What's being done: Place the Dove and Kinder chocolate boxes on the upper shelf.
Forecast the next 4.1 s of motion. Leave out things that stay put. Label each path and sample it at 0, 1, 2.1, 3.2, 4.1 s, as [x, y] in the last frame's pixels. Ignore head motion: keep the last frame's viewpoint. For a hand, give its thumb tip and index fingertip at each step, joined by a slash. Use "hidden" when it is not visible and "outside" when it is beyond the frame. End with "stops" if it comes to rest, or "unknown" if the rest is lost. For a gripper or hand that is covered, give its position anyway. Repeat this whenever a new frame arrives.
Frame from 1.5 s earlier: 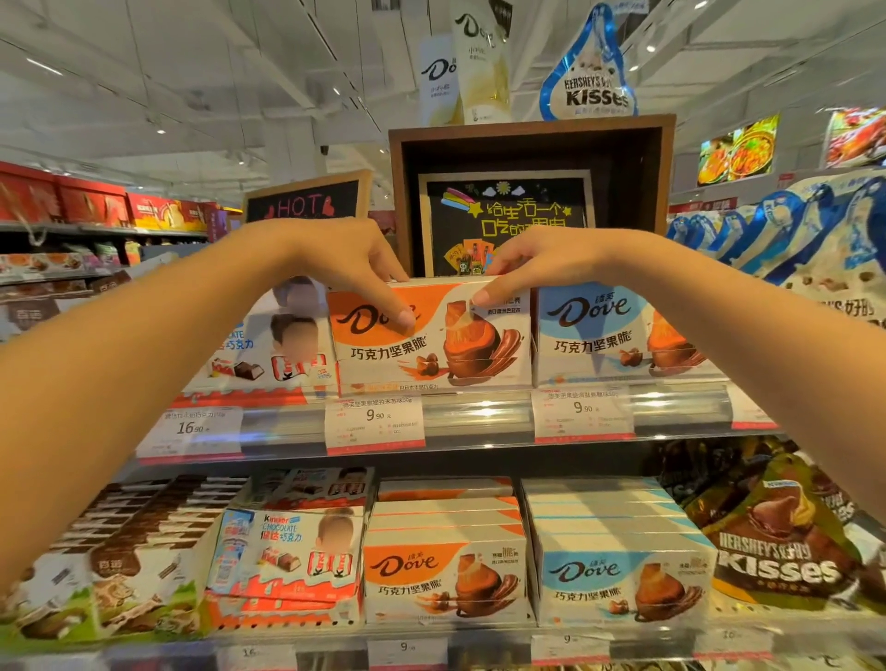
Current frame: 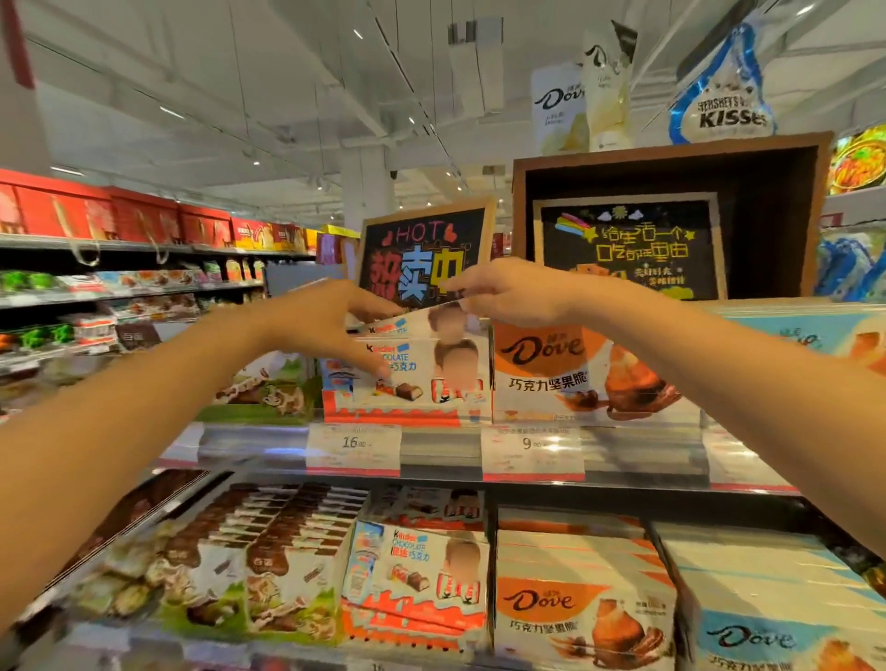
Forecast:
left hand: [394, 373]/[419, 320] [376, 307]/[409, 293] [370, 367]/[393, 346] [279, 282]/[297, 299] [219, 334]/[236, 318]
right hand: [464, 298]/[440, 283] [467, 306]/[455, 300] [407, 365]/[421, 316] [339, 290]/[340, 290] [288, 267]/[286, 254]

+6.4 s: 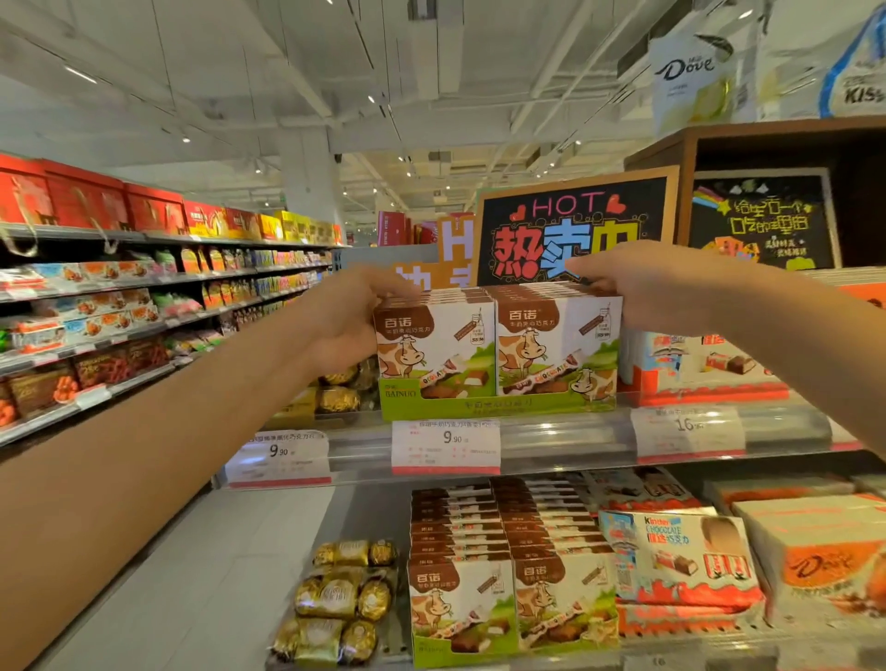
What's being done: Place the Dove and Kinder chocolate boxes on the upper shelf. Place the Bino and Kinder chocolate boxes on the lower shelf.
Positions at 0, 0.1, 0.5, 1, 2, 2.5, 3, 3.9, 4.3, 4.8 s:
left hand: [422, 296]/[436, 286] [418, 287]/[438, 283] [431, 340]/[406, 269] [418, 349]/[416, 293] [486, 607]/[474, 504] [492, 619]/[479, 506] [478, 621]/[503, 565] [489, 610]/[496, 534] [542, 556]/[532, 511] [638, 540]/[617, 504]

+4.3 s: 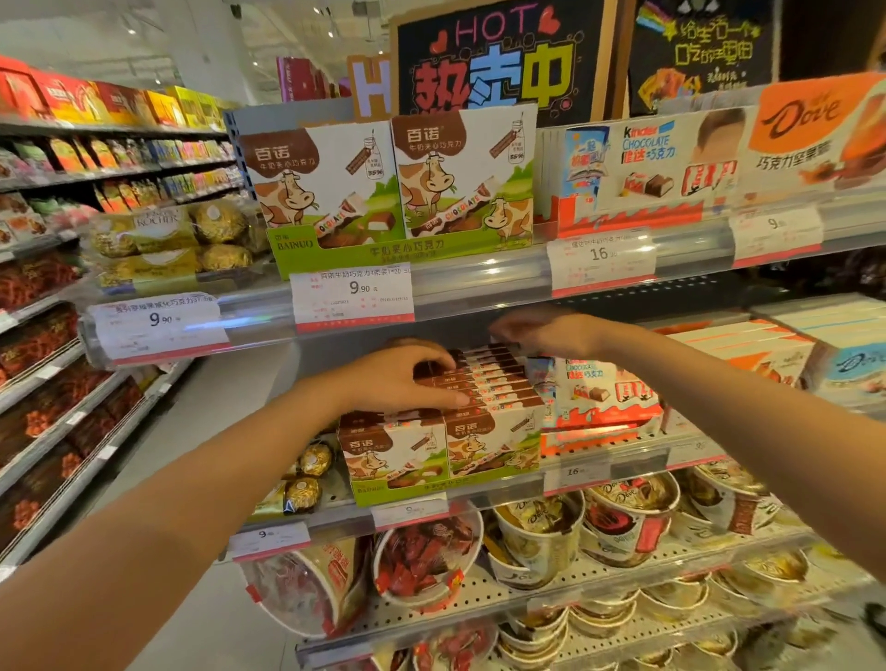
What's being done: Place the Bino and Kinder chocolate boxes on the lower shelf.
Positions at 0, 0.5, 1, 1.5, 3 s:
white and red Kinder chocolate box: [604, 392] [623, 383] [659, 376] [663, 384] [668, 387]
left hand: [469, 399]/[462, 365] [560, 379]/[544, 352] [559, 403]/[552, 386] [568, 412]/[555, 397] [576, 412]/[564, 369]
right hand: [502, 333]/[488, 330] [606, 397]/[583, 352] [604, 391]/[575, 353] [617, 401]/[588, 380] [589, 319]/[580, 331]

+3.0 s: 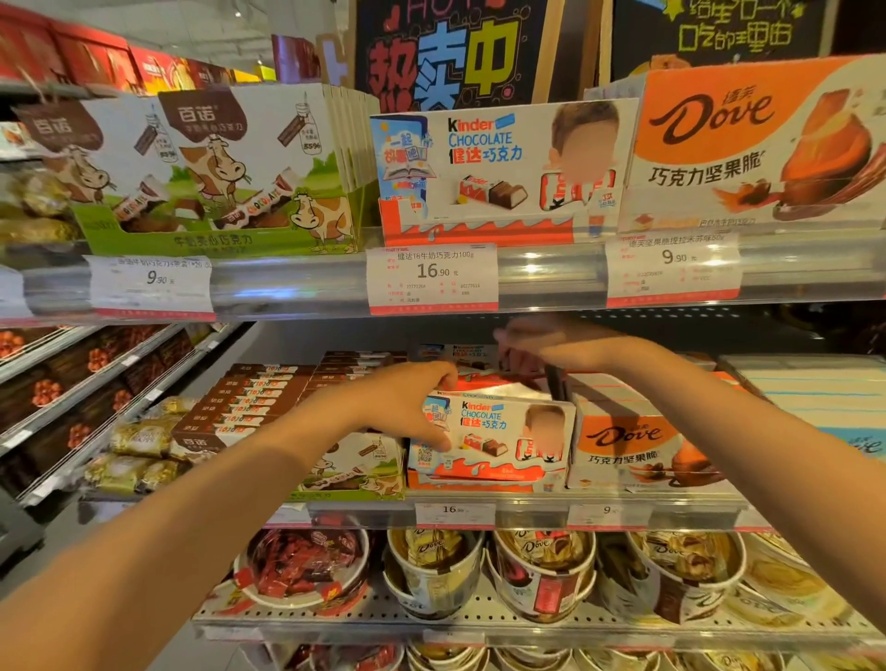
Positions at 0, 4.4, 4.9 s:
white and red Kinder chocolate box: [491, 440] [487, 458] [489, 469]
left hand: [451, 443]/[459, 393] [485, 468]/[490, 407] [489, 477]/[502, 409]

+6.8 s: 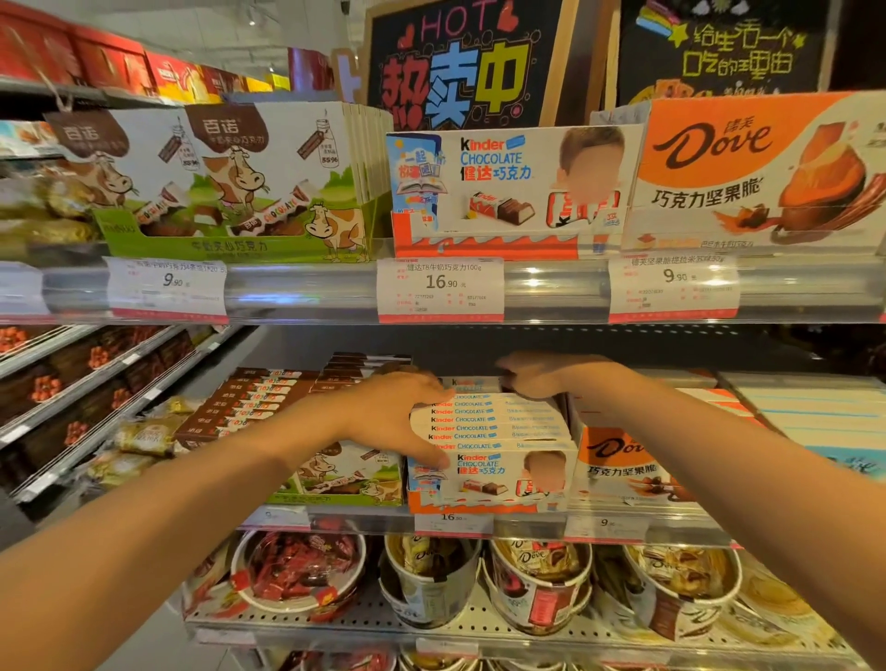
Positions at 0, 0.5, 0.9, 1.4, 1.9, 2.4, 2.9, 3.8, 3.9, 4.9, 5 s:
white and red Kinder chocolate box: [491, 479] [488, 481] [485, 469] [488, 474] [490, 477] [486, 477] [511, 479] stops
left hand: [455, 464]/[454, 418] [447, 459]/[454, 415] [444, 445]/[462, 382] [424, 470]/[460, 388] [420, 459]/[451, 386] [450, 470]/[456, 396] [526, 425]/[522, 399] [625, 444]/[617, 380] [625, 442]/[614, 371] [614, 491]/[624, 377] [617, 493]/[627, 379]
right hand: [501, 383]/[494, 382] [499, 445]/[489, 421] [521, 464]/[477, 405] [526, 465]/[478, 409] [523, 468]/[477, 415] [522, 473]/[476, 411] [624, 374]/[615, 381] [704, 453]/[665, 362] [703, 452]/[669, 364] [693, 465]/[657, 385] [694, 464]/[653, 386]

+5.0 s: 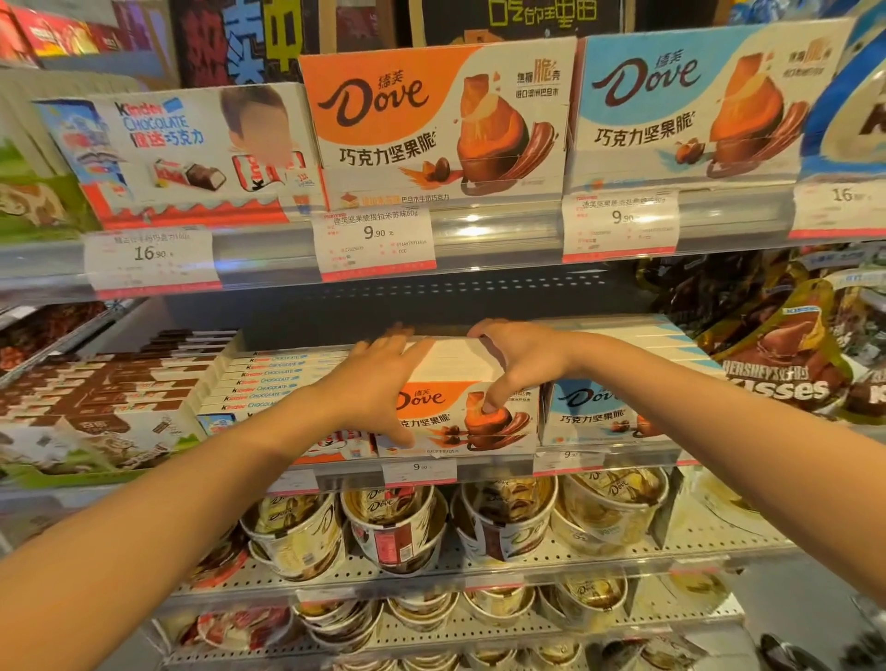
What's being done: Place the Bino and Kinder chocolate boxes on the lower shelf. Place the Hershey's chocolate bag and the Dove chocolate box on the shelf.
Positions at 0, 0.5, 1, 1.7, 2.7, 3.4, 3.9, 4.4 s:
left hand: [419, 439]/[437, 333] [423, 435]/[447, 330] [434, 420]/[441, 331] [428, 398]/[424, 358] [561, 389]/[540, 309] [576, 401]/[562, 349] [568, 399]/[554, 353] [602, 364]/[583, 327]
right hand: [481, 406]/[464, 339] [480, 407]/[462, 344] [482, 408]/[462, 344] [472, 406]/[456, 341] [650, 386]/[615, 300] [661, 397]/[625, 311] [652, 394]/[618, 313] [653, 356]/[641, 302]

